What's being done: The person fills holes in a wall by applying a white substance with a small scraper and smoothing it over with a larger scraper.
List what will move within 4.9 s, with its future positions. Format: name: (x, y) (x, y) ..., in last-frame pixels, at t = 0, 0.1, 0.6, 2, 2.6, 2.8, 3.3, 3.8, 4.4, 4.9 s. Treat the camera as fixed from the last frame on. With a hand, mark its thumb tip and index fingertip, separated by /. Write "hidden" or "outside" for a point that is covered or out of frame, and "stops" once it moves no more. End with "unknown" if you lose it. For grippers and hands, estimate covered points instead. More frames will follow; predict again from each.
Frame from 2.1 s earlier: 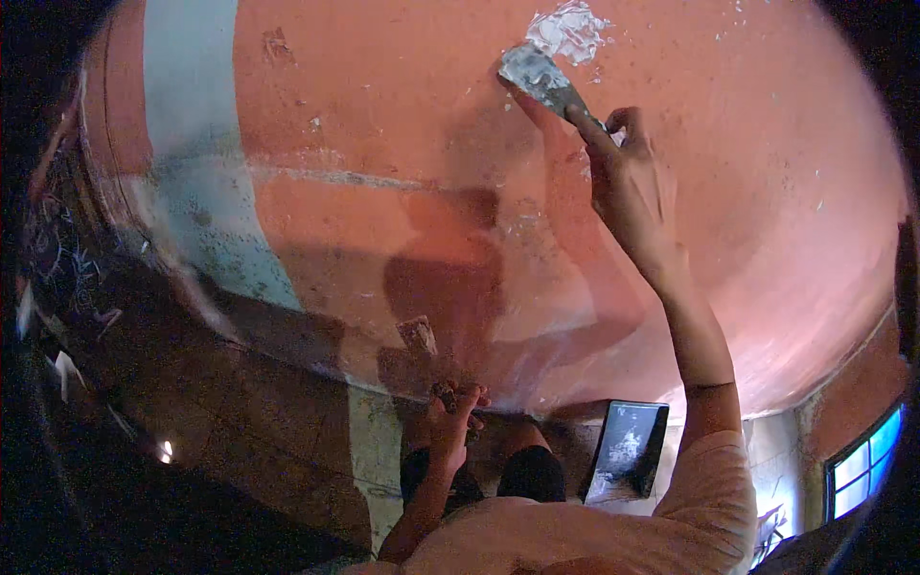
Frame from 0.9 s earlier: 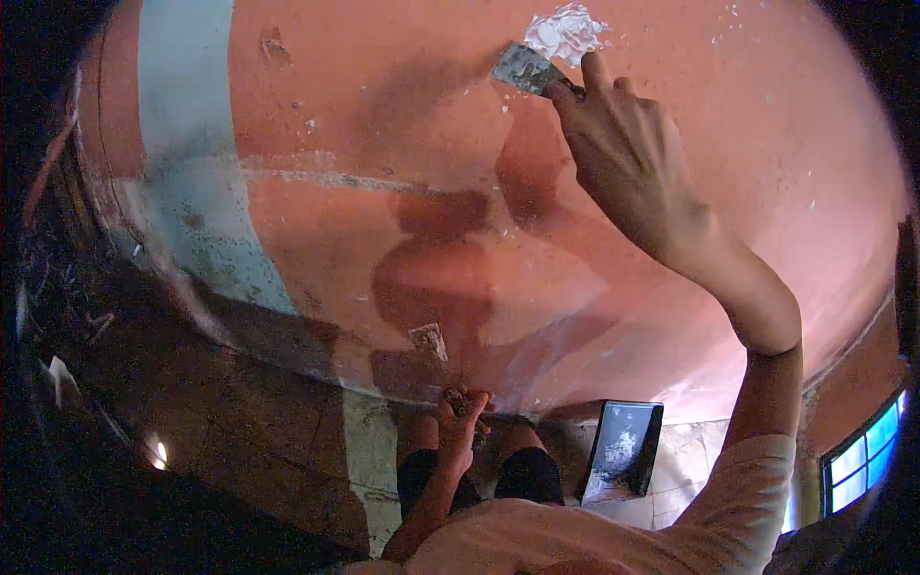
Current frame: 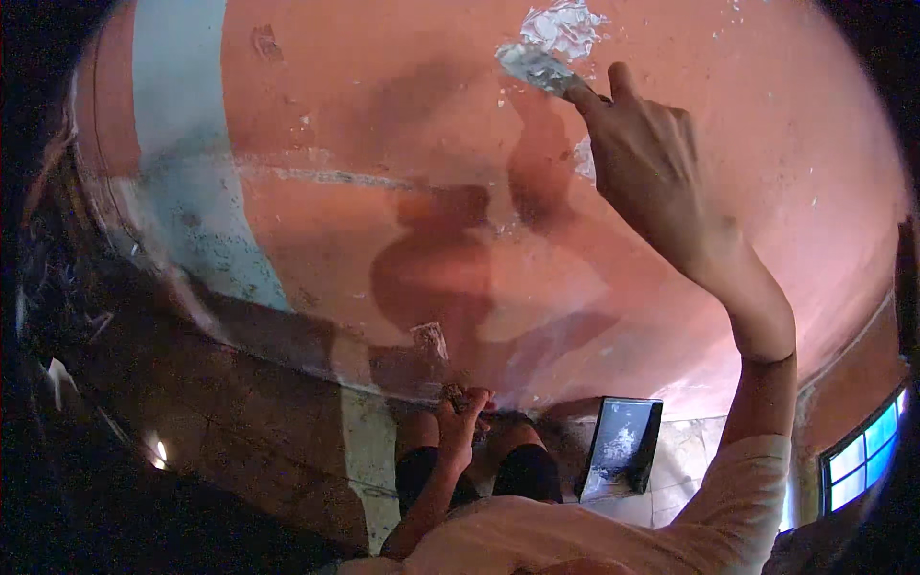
metal scraper with green-black handle: (558, 81) (570, 103) (600, 106) (579, 103) (590, 84) (581, 90) (588, 71) (639, 60) (562, 98) (547, 104)
right hand: (615, 129)/(577, 87) (624, 153)/(605, 110) (624, 150)/(621, 121) (615, 138)/(612, 109) (619, 121)/(616, 93) (614, 125)/(610, 96) (625, 97)/(615, 70) (658, 91)/(651, 62) (601, 150)/(580, 108) (581, 153)/(559, 110)

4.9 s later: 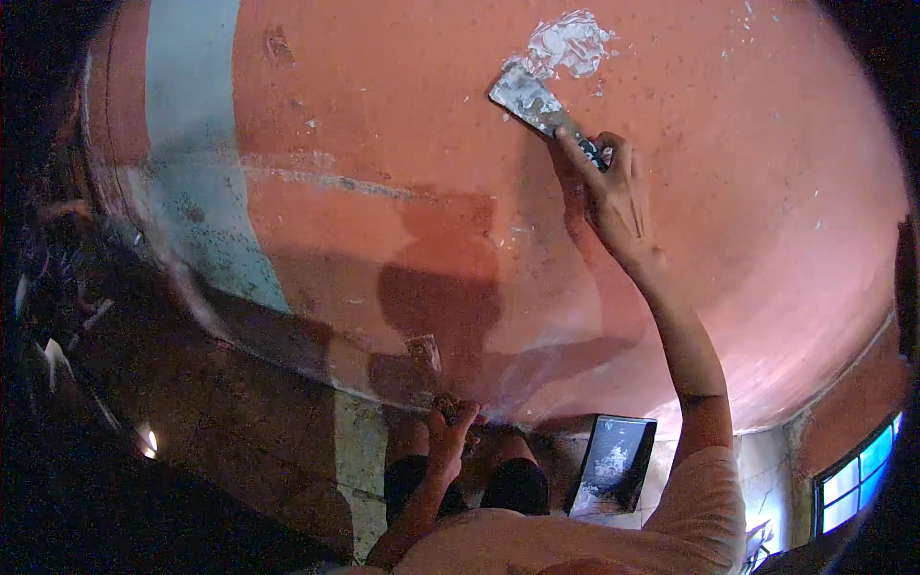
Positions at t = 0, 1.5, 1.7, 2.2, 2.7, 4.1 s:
metal scraper with green-black handle: (551, 121) (546, 94) (552, 97) (574, 116) (546, 91) (540, 97)
right hand: (583, 171)/(562, 127) (594, 142)/(561, 95) (598, 138)/(573, 91) (628, 159)/(588, 103) (593, 137)/(570, 97) (585, 140)/(566, 103)

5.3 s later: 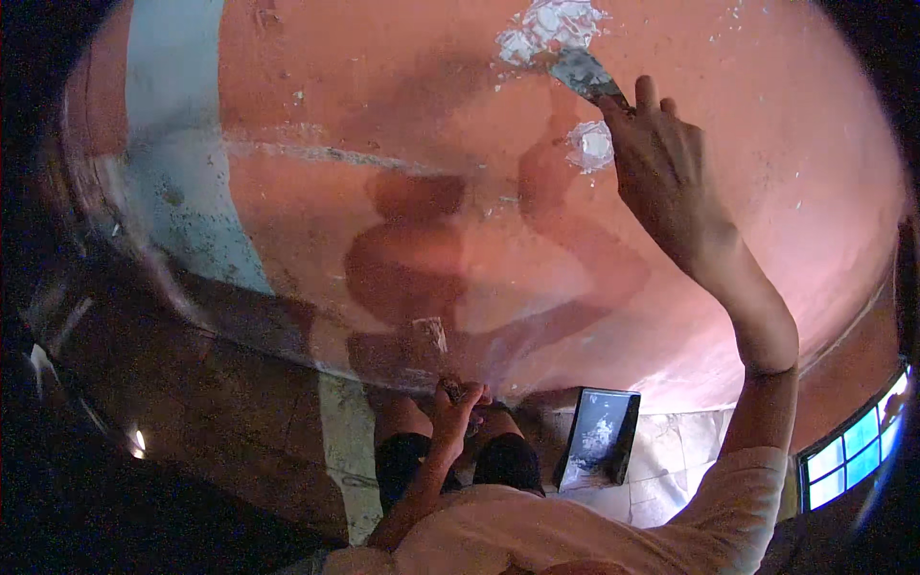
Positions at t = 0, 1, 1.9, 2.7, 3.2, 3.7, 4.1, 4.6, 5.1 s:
metal scraper with green-black handle: (598, 86) (607, 75) (609, 13) (618, 29) (611, 53) (605, 18) (609, 37) (620, 10) (633, 140)
right hand: (637, 134)/(616, 96) (635, 126)/(631, 89) (643, 49)/(606, 4) (662, 78)/(624, 31) (656, 99)/(618, 56) (641, 59)/(611, 15) (651, 81)/(615, 37) (650, 57)/(633, 8) (669, 195)/(641, 148)

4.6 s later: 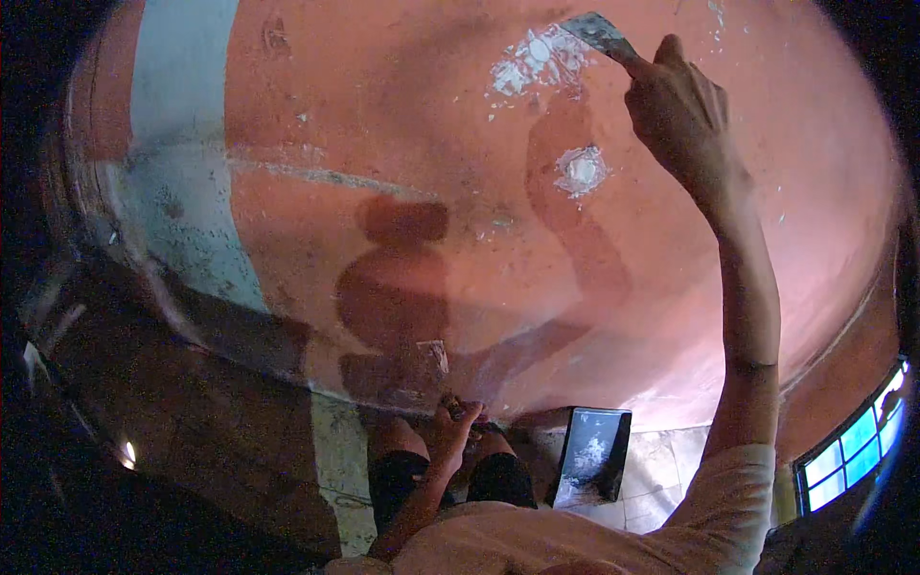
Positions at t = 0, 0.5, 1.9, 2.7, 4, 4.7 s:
metal scraper with green-black handle: (615, 46) (624, 168) (586, 419) (575, 387) (717, 54) (707, 62)
metal scraper with dark handle: (443, 387) (443, 385) (526, 418) (487, 379) (445, 373) (457, 376)
left hand: (471, 401)/(459, 400) (477, 402)/(468, 401) (535, 447)/(525, 448) (494, 403)/(486, 425) (452, 383)/(453, 406) (462, 386)/(463, 408)
right hand: (641, 90)/(628, 44) (658, 218)/(631, 176) (584, 431)/(586, 423) (574, 402)/(571, 396) (705, 83)/(718, 54) (701, 95)/(706, 64)

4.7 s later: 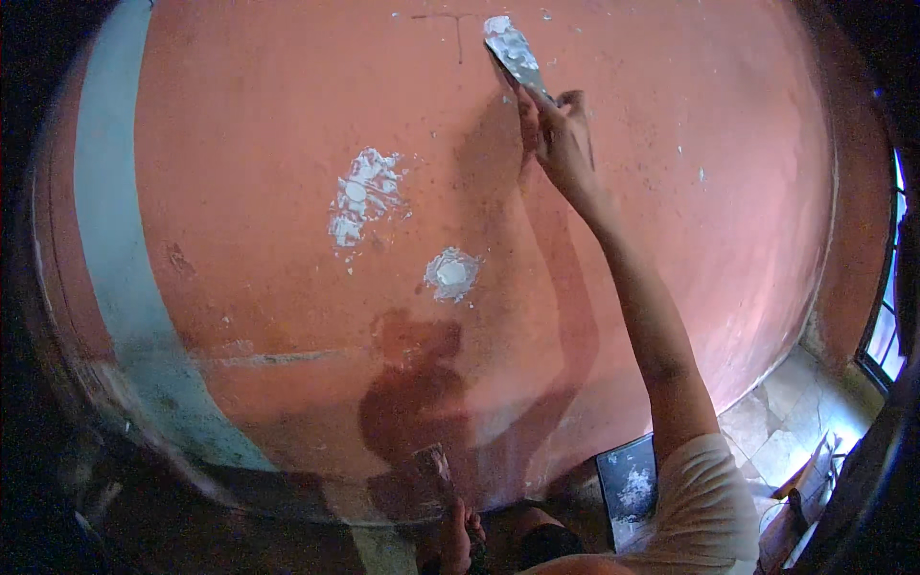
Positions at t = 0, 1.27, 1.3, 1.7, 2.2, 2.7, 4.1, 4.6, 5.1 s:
metal scraper with green-black handle: (529, 78) (548, 31) (543, 29) (561, 65) (530, 54) (540, 76) (545, 44) (528, 25) (527, 29)
metal scraper with dark handle: (448, 490) (459, 489) (459, 489) (463, 492) (469, 494) (468, 487) (480, 495) stops
left hand: (456, 497)/(467, 514) (471, 497)/(479, 516) (471, 497)/(479, 515) (474, 499)/(483, 517) (480, 499)/(487, 517) (477, 494)/(485, 513) (489, 497)/(497, 515) stops
right hand: (542, 117)/(529, 81) (578, 68)/(563, 47) (570, 63)/(556, 42) (582, 98)/(562, 68) (532, 92)/(529, 53) (553, 111)/(538, 76) (575, 70)/(556, 53) (552, 41)/(535, 26) (567, 44)/(549, 29)

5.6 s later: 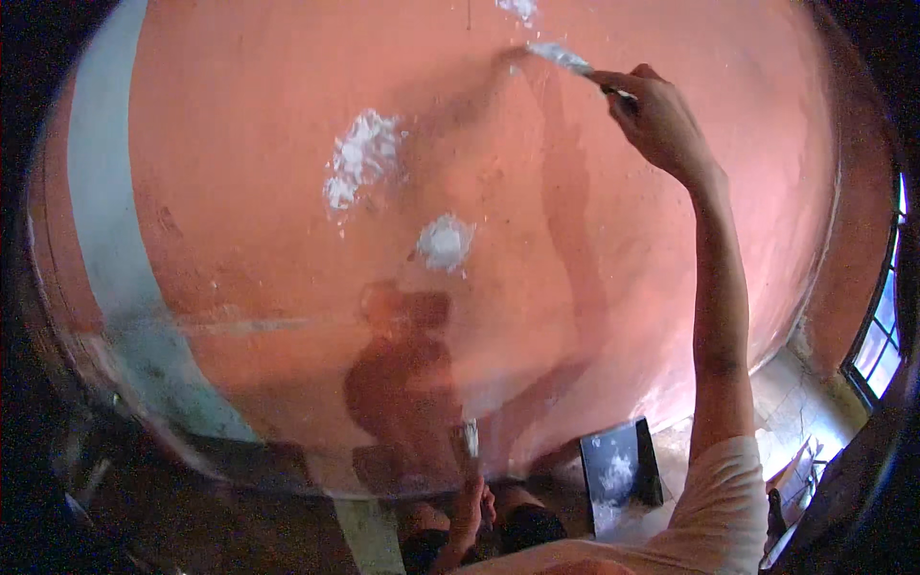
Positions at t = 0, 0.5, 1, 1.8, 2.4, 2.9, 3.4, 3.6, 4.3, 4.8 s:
metal scraper with green-black handle: (582, 69) (499, 386) (507, 398) (503, 416) (554, 268) (530, 40) (532, 40) (529, 56) (548, 39) (534, 9)
metal scraper with dark handle: (471, 466) (433, 437) (436, 442) (446, 451) (447, 471) (462, 471) (468, 477) (469, 477) (482, 478) (488, 482)
left hand: (478, 474)/(486, 491) (429, 442)/(444, 459) (440, 448)/(447, 467) (443, 457)/(458, 475) (447, 474)/(461, 490) (460, 476)/(469, 490) (468, 481)/(475, 495) (469, 483)/(478, 497) (482, 484)/(489, 500) (487, 485)/(494, 499)
right hand: (608, 100)/(587, 75) (533, 393)/(515, 378) (536, 405)/(516, 393) (536, 422)/(513, 410) (577, 293)/(563, 275) (538, 73)/(533, 42) (538, 71)/(535, 41) (545, 83)/(538, 56) (572, 46)/(558, 37) (574, 23)/(573, 26)

